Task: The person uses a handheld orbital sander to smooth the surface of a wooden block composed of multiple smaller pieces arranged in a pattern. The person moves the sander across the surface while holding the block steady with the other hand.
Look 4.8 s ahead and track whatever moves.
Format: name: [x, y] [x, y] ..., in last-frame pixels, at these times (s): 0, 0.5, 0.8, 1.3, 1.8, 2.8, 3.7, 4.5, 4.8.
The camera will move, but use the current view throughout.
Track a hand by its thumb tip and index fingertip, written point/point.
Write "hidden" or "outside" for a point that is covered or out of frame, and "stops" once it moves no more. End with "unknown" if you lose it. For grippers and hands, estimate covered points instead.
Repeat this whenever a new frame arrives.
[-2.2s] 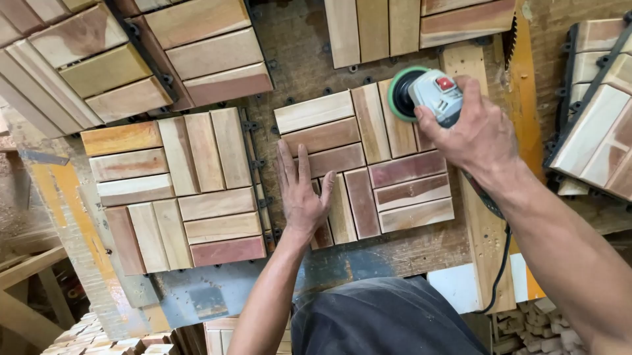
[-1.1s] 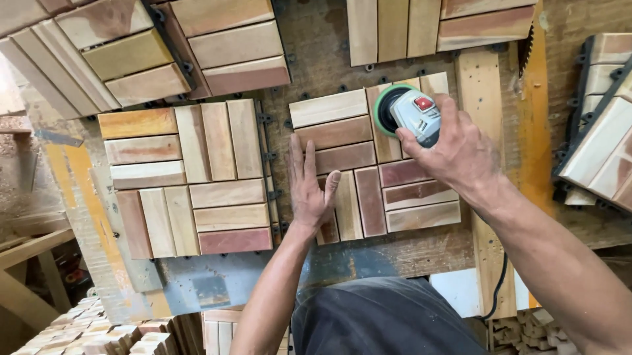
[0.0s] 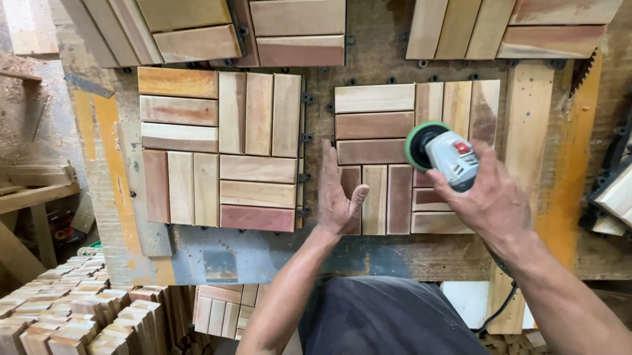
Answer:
handheld orbital sander with green pad: [454, 164] [389, 158] [375, 165] [485, 152] [409, 162] [393, 161] [439, 161] [453, 128] [403, 132]
left hand: [365, 191]/[331, 148] [387, 234]/[358, 200] [339, 206]/[339, 184] [361, 188]/[334, 158] [352, 197]/[327, 169] [354, 194]/[328, 168] [384, 180]/[354, 142] [386, 184]/[354, 146] [377, 190]/[341, 156]
right hand: [433, 178]/[475, 146] [372, 171]/[407, 136] [360, 178]/[392, 142] [458, 162]/[510, 141] [388, 174]/[429, 140] [376, 176]/[413, 137] [415, 170]/[460, 139] [425, 139]/[480, 111] [382, 145]/[425, 112]

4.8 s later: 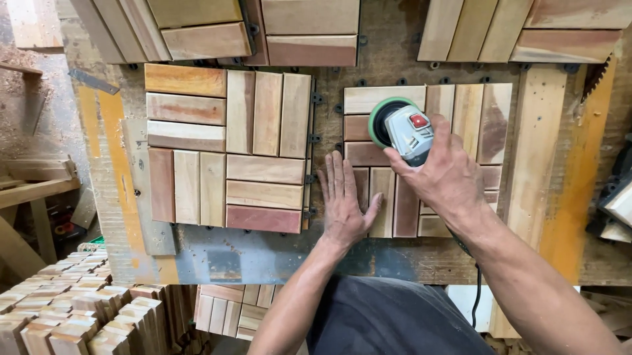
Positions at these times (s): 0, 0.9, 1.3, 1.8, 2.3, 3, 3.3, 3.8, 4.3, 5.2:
handheld orbital sander with green pad: [412, 136] [392, 126] [421, 123] [494, 111] [461, 109] [381, 110] [454, 111] [533, 135] [507, 212] [420, 254]
left hand: [383, 193]/[347, 158] [382, 192]/[353, 157] [391, 171]/[361, 130] [408, 163]/[371, 108] [414, 207]/[393, 151] [370, 201]/[374, 197] [384, 169]/[385, 144] [428, 125]/[420, 80] [459, 151]/[480, 108] [390, 110]/[406, 84]
right hand: [391, 149]/[434, 117] [375, 141]/[414, 105] [401, 136]/[444, 105] [464, 119]/[519, 100] [434, 120]/[486, 96] [364, 129]/[405, 93] [434, 124]/[480, 96] [509, 143]/[556, 128] [484, 218]/[532, 199] [405, 278]/[434, 227]

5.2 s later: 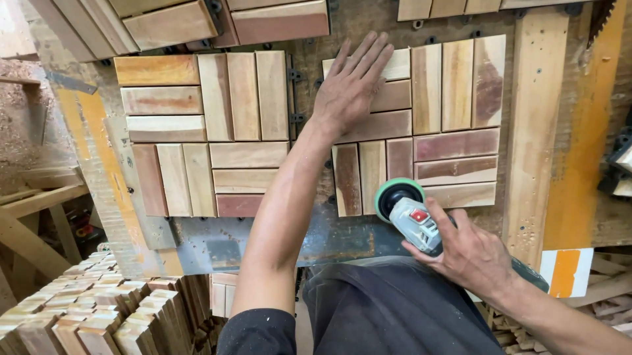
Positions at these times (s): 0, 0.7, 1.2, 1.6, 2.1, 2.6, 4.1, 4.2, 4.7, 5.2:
handheld orbital sander with green pad: [418, 227] [390, 219] [381, 194] [385, 172] [356, 200] [391, 210] [435, 144] [427, 171] [430, 172] [488, 185]
left hand: [378, 78]/[392, 47] [374, 73]/[389, 45] [387, 73]/[392, 46] [389, 72]/[390, 45] [388, 71]/[391, 46] [392, 72]/[390, 45] [395, 81]/[389, 44] [395, 82]/[390, 45] [390, 81]/[390, 46] [410, 166]/[400, 119]
right hand: [405, 252]/[431, 197] [384, 248]/[400, 189] [375, 223]/[389, 165] [373, 203]/[397, 141] [351, 227]/[363, 172] [385, 239]/[399, 180] [416, 170]/[460, 122] [414, 200]/[447, 149] [417, 199]/[451, 148] [463, 207]/[516, 166]

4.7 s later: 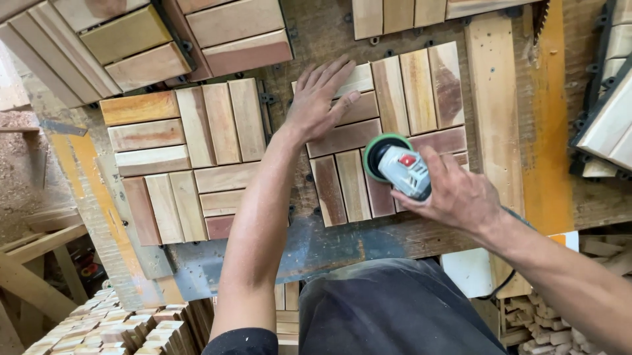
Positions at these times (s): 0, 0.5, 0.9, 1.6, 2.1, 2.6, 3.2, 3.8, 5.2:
handheld orbital sander with green pad: [406, 174] [462, 179] [495, 210] [479, 205] [443, 160] [497, 84] [367, 77] [360, 87] [439, 171]
left hand: [357, 93]/[354, 62] [389, 170]/[372, 127] [394, 228]/[390, 183] [375, 175]/[340, 134] [389, 185]/[353, 128] [426, 181]/[402, 126] [400, 217]/[391, 174] [381, 170]/[331, 133] [375, 161]/[364, 125]
right hand: [397, 200]/[423, 149] [442, 204]/[486, 159] [467, 228]/[519, 195] [461, 223]/[500, 191] [423, 179]/[468, 142] [473, 100]/[521, 70] [349, 101]/[387, 53] [346, 109]/[379, 64] [418, 189]/[460, 158]

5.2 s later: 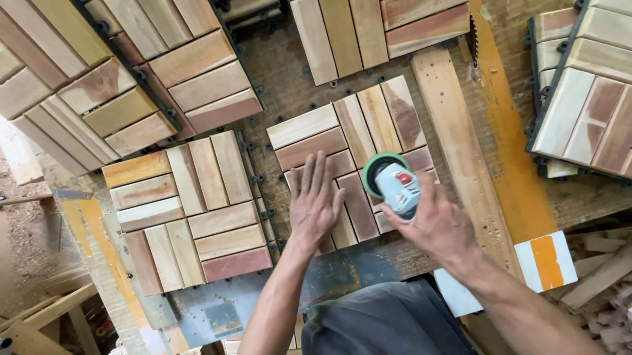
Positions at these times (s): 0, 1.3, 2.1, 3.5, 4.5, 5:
handheld orbital sander with green pad: [400, 191] [382, 117] [376, 119] [283, 138] [398, 98] [424, 121]
left hand: [347, 189]/[331, 159] [328, 176]/[302, 151] [327, 175]/[302, 150] [360, 228]/[340, 196] [346, 179]/[308, 145] [332, 175]/[283, 139]
right hand: [384, 211]/[418, 177] [368, 126]/[400, 105] [361, 135]/[391, 100] [271, 158]/[297, 119] [379, 111]/[419, 83] [400, 130]/[444, 109]

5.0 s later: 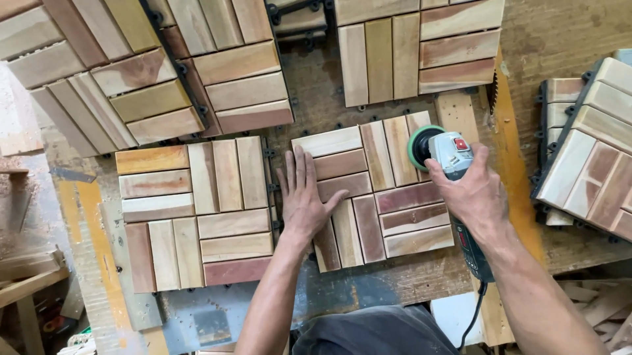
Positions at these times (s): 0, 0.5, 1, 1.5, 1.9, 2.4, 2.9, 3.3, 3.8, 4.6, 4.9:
handheld orbital sander with green pad: [452, 158] [368, 168] [315, 192] [381, 201] [441, 187] [456, 218] [378, 223] [333, 234] [339, 286] [370, 216] [391, 273]
left hand: [350, 195]/[309, 153] [355, 240]/[305, 211] [337, 258]/[290, 228] [353, 253]/[309, 209] [351, 197]/[328, 164] [345, 173]/[329, 137] [332, 158]/[328, 130] [320, 151]/[326, 130] [323, 155]/[325, 130] [326, 160]/[323, 131] [326, 160]/[324, 131]
right hand: [430, 163]/[470, 150] [352, 180]/[388, 153] [304, 206]/[333, 172] [366, 216]/[398, 182] [424, 198]/[462, 177] [433, 228]/[476, 211] [360, 241]/[395, 205] [321, 256]/[347, 213] [332, 308]/[347, 262] [361, 241]/[384, 193] [383, 303]/[401, 246]

